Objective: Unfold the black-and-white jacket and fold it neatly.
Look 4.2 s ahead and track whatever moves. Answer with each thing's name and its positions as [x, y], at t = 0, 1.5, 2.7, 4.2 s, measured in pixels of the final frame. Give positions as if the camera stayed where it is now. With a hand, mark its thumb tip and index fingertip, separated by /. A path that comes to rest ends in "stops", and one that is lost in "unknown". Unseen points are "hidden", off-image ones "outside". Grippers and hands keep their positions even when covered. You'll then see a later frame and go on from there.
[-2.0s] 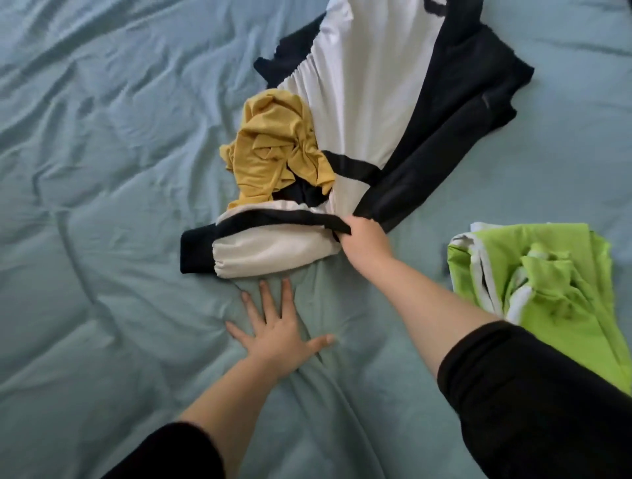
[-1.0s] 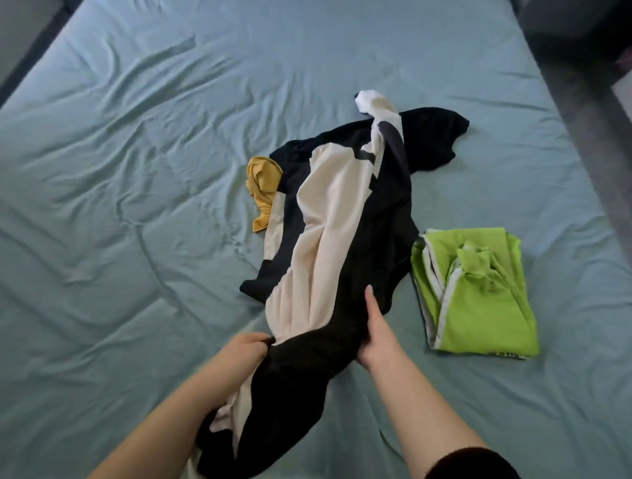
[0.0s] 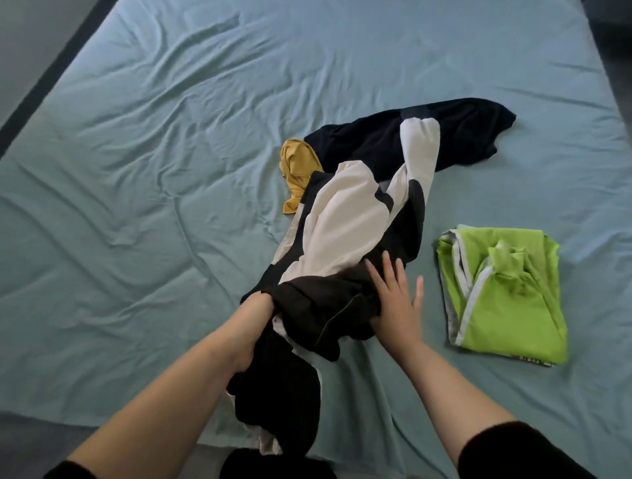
black-and-white jacket: [331, 272] [309, 313] [340, 219] [331, 239]
left hand: [279, 296]/[284, 309] [240, 275]/[250, 290] [289, 155]/[281, 124] [262, 319]/[257, 309]
right hand: [368, 307]/[368, 259] [366, 278]/[360, 277] [399, 162]/[414, 129] [398, 330]/[403, 308]

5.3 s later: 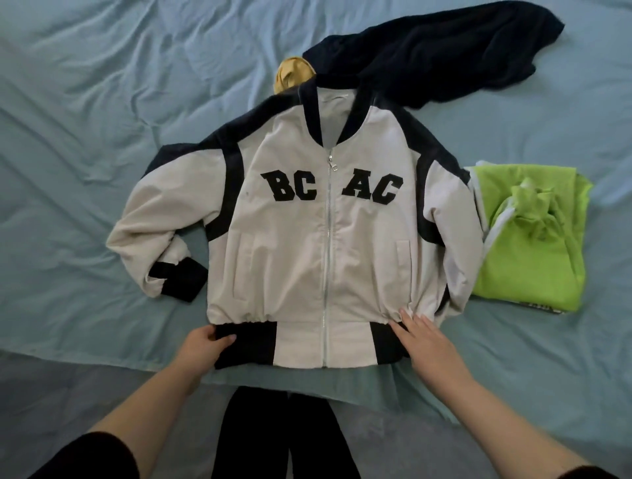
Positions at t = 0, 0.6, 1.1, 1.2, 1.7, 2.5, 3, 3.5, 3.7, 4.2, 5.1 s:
black-and-white jacket: [326, 232] [326, 231] [326, 231] [320, 227] [292, 224] [228, 193] [204, 196] [186, 190] [190, 194] [218, 201] [317, 236]
left hand: [232, 340]/[229, 339] [296, 311]/[287, 255] [207, 282]/[213, 271] [178, 281]/[185, 271] [94, 262]/[128, 273] outside outside outside outside [102, 193]/[108, 184] [270, 209]/[263, 177]
right hand: [421, 362]/[395, 324] [329, 299]/[331, 263] [277, 290]/[281, 257] [215, 293]/[217, 266] [114, 270]/[112, 263] [97, 225]/[102, 204] [96, 224]/[110, 200] [107, 203]/[132, 179] [56, 222]/[71, 198] [38, 184]/[88, 176] [380, 194]/[399, 199]

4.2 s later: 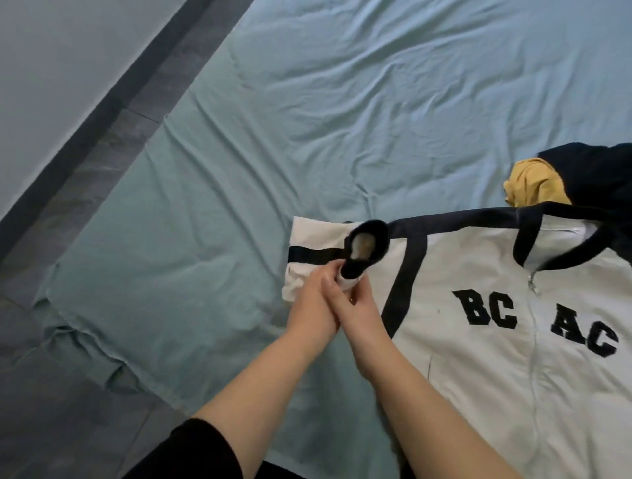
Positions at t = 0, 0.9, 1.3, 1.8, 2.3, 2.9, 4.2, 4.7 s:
black-and-white jacket: [518, 346] [515, 359] [527, 360] [527, 360] [525, 359] [445, 354] [469, 339] [498, 343]
left hand: [355, 283]/[358, 270] [509, 334]/[503, 293] [481, 311]/[468, 266] [464, 326]/[421, 277] [416, 320]/[416, 325] [331, 323]/[310, 278] [619, 455]/outside outside
right hand: [324, 274]/[338, 256] outside [550, 324]/[561, 299] [590, 426]/[606, 385] [440, 319]/[450, 289] [377, 340]/[386, 304] outside outside

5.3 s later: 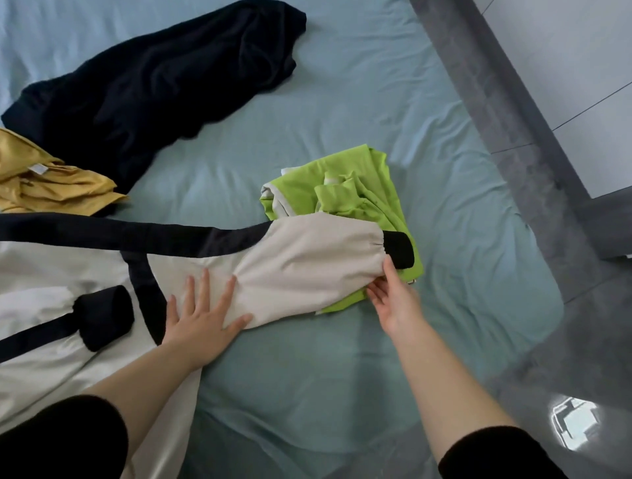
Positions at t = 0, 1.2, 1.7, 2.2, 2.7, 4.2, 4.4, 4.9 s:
black-and-white jacket: [109, 331] outside outside outside outside outside outside outside
left hand: [252, 313]/[231, 271] outside outside outside outside outside outside outside
right hand: [382, 258]/[376, 265] [123, 322]/[110, 327] [41, 369]/[59, 366] [99, 343]/[86, 348] outside outside outside outside

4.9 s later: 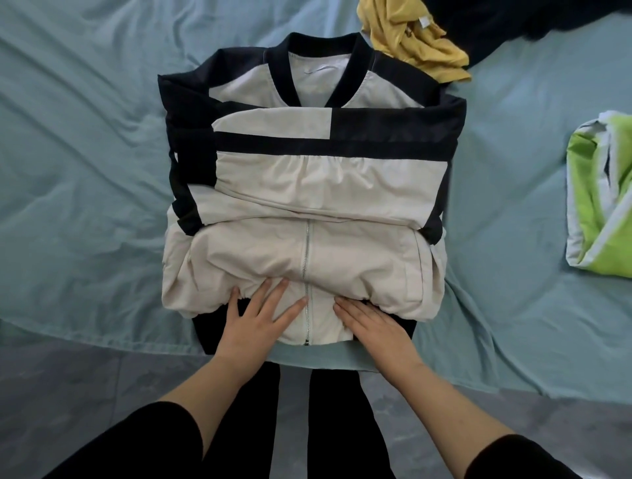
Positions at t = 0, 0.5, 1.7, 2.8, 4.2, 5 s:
black-and-white jacket: [309, 198] [312, 194] [318, 176] [319, 159] [258, 141] [242, 150]
left hand: [250, 353]/[296, 301] [256, 283]/[268, 292] [204, 149]/[193, 147] [272, 138]/[257, 93] [217, 134]/[209, 114] [245, 124]/[222, 85]
right hand: [367, 349]/[342, 310] [372, 289]/[377, 296] [451, 183]/[450, 184] [403, 147]/[437, 123] [176, 179]/[176, 183] [236, 185]/[256, 148]

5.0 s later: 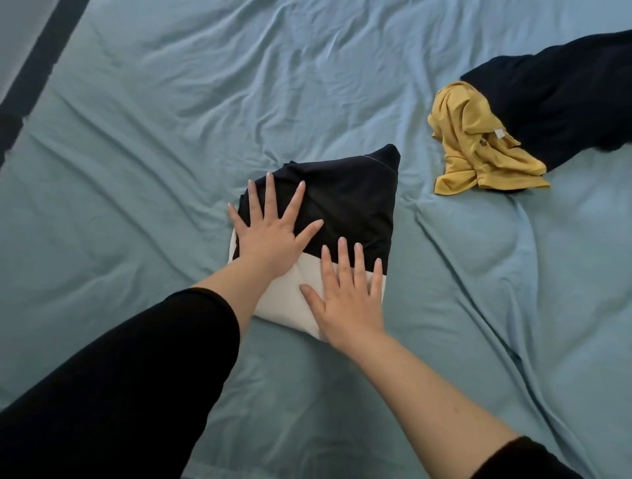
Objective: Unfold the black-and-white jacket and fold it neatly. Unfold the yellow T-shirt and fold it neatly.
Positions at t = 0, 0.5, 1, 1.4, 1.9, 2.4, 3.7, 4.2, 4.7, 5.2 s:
black-and-white jacket: [316, 242] [316, 242] [319, 252] [249, 226] stops
yellow T-shirt: [481, 141] [481, 141] [481, 141] [481, 141] [481, 141] [481, 141] [507, 283] [536, 270] [556, 299] [534, 298]
left hand: [319, 219]/[300, 181] [304, 223]/[296, 188] [259, 238]/[246, 262] [186, 203]/[190, 219] [298, 230]/[272, 167] [457, 270]/[374, 218] [462, 316]/[420, 265] [545, 355]/[571, 337] [534, 317]/[527, 320] [490, 341]/[483, 335]
right hand: [306, 283]/[328, 243] [310, 281]/[323, 239] [367, 239]/[395, 247] [302, 217]/[311, 224] [386, 249]/[377, 259] [482, 196]/[489, 170] [618, 350]/[606, 340] [542, 380]/[555, 323] outside/[628, 332] outside

